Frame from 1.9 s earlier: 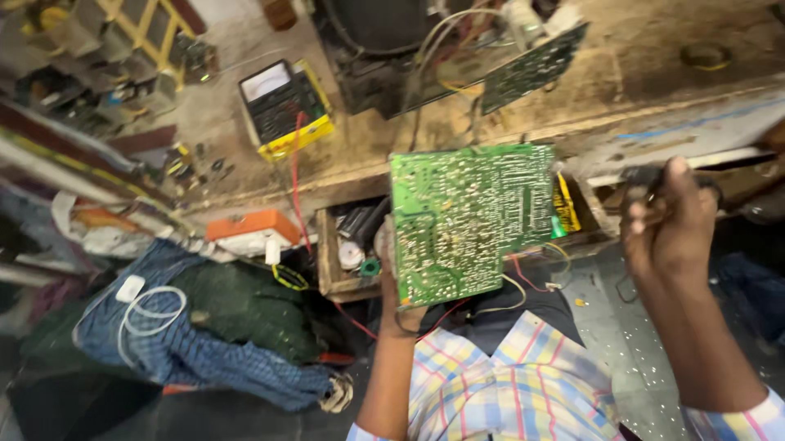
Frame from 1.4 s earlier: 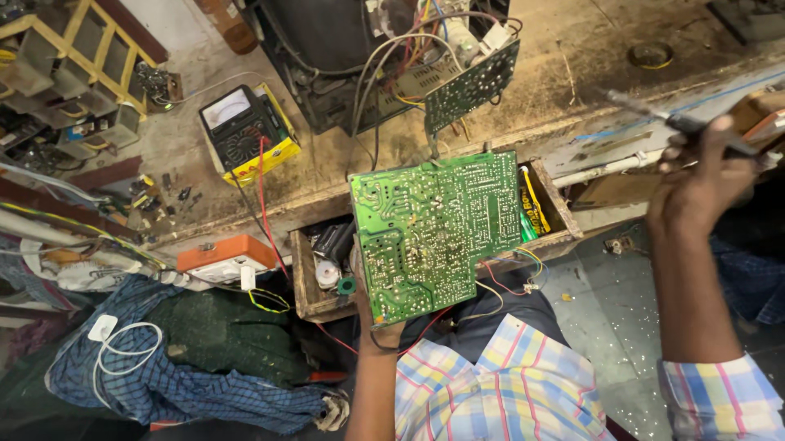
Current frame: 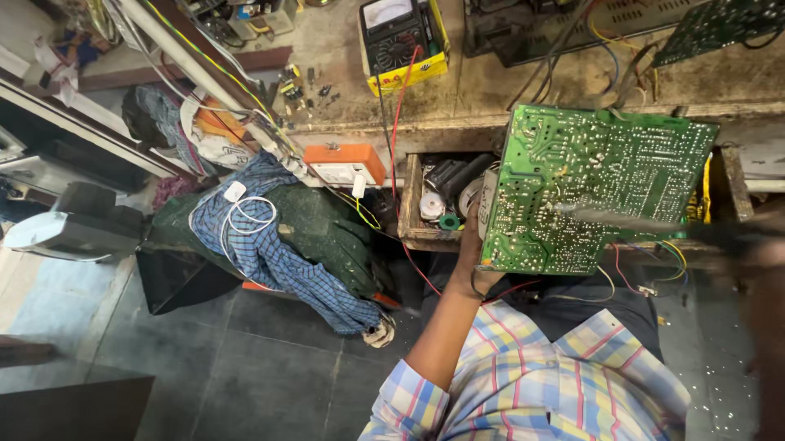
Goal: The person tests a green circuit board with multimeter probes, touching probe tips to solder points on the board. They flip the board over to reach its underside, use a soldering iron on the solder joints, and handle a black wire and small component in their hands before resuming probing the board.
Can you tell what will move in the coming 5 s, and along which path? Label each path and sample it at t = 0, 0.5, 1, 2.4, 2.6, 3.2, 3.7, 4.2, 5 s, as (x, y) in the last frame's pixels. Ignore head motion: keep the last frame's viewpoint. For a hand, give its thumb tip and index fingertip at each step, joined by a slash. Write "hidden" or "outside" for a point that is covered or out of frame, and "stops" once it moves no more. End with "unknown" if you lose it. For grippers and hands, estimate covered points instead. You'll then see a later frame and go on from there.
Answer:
black-handled soldering iron: (693, 230) (637, 239) (623, 246) (633, 223) (633, 224) (636, 225) (633, 228) (636, 209) (632, 199)
left hand: (505, 221)/(503, 183) (509, 222)/(502, 185) (499, 218)/(499, 184) (478, 203)/(499, 182) (492, 210)/(499, 180) (512, 232)/(491, 184) (508, 230)/(493, 188) (515, 231)/(493, 185) (486, 207)/(499, 180)
right hand: (722, 239)/(713, 238) (656, 237)/(656, 230) (632, 256)/(646, 243) (656, 219)/(657, 213) (658, 218)/(658, 212) (660, 219)/(661, 213) (662, 221)/(659, 216) (674, 195)/(664, 204) (668, 180)/(655, 197)

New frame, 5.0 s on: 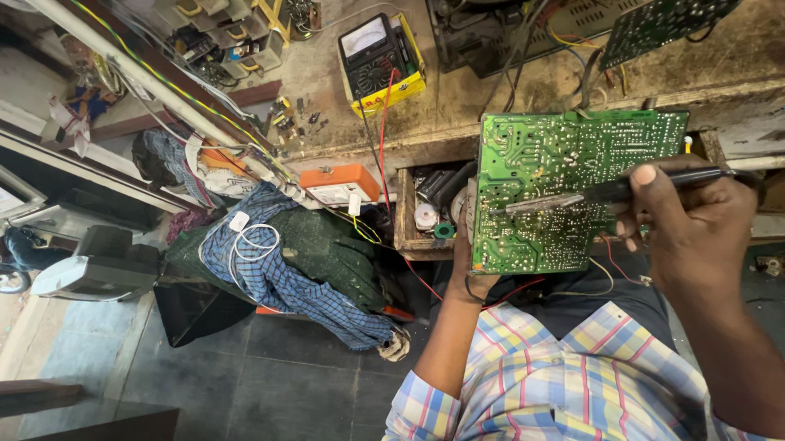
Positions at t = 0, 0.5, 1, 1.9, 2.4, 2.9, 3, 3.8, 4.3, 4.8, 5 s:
black-handled soldering iron: (611, 191) (612, 194) (605, 202) (607, 213) (586, 231) (602, 218) (602, 217) (612, 188) stops
left hand: (478, 212)/(488, 184) (492, 221)/(487, 187) (508, 232)/(480, 188) (489, 220)/(486, 187) (499, 225)/(489, 187) (515, 244)/(484, 195) (501, 230)/(487, 191) (488, 213)/(496, 183) (492, 220)/(492, 189) (501, 228)/(490, 192) (481, 209)/(495, 187)
right hand: (641, 169)/(632, 186) (643, 172)/(635, 188) (630, 191)/(626, 193) (618, 204)/(622, 195) (586, 231)/(594, 211) (613, 212)/(615, 202) (614, 210)/(616, 201) (640, 167)/(640, 179) (647, 168)/(642, 177) (648, 161)/(641, 183) (644, 156)/(636, 183)

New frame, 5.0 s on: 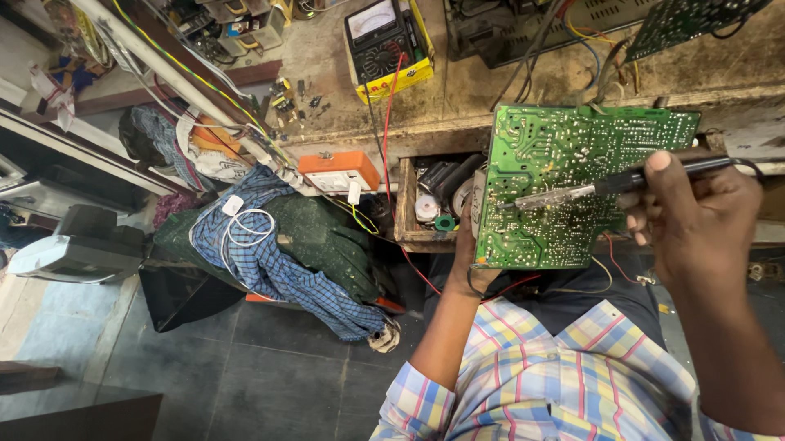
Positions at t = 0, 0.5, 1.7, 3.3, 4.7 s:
large green circuit board: (579, 184) (577, 184) (532, 192) hidden (577, 158)
black-handled soldering iron: (618, 184) (615, 192) outside hidden hidden
left hand: (483, 203)/(498, 182) (477, 204)/(493, 183) (455, 211)/(467, 193) (428, 193)/(429, 181) (487, 294)/(488, 287)
right hand: (656, 155)/(645, 183) (648, 173)/(640, 183) outside unknown

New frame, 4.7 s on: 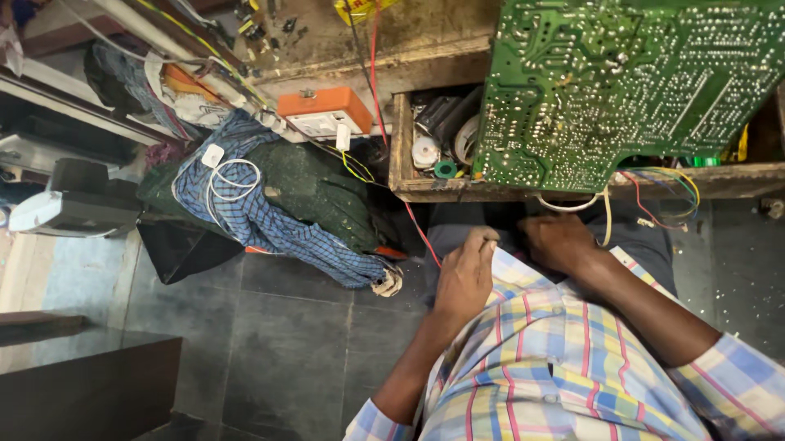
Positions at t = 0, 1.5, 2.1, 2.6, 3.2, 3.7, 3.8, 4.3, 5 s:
black multimeter probe: hidden (510, 280) (462, 284) (476, 290) (529, 265) (552, 229) (549, 237) (565, 227) (549, 235)
red multimeter probe: hidden hidden hidden hidden (561, 280) (585, 243) (579, 244) (583, 237) (575, 241)
small black electronic component: hidden hidden hidden hidden (534, 288) (510, 248) (513, 249) (521, 247) (513, 235)
left hand: (491, 244)/(492, 237) (502, 285)/(506, 280) (459, 239)/(462, 237) (470, 248)/(474, 242) (527, 289)/(530, 281) (504, 254)/(505, 250) (504, 252)/(504, 247) (522, 258)/(526, 240) (509, 246)/(513, 228)
right hand: (526, 239)/(522, 231) (505, 245)/(497, 239) (528, 305)/(497, 291) (534, 306)/(501, 290) (545, 254)/(525, 249) (555, 258)/(555, 218) (550, 261)/(552, 225) (551, 241)/(566, 211) (548, 246)/(546, 231)

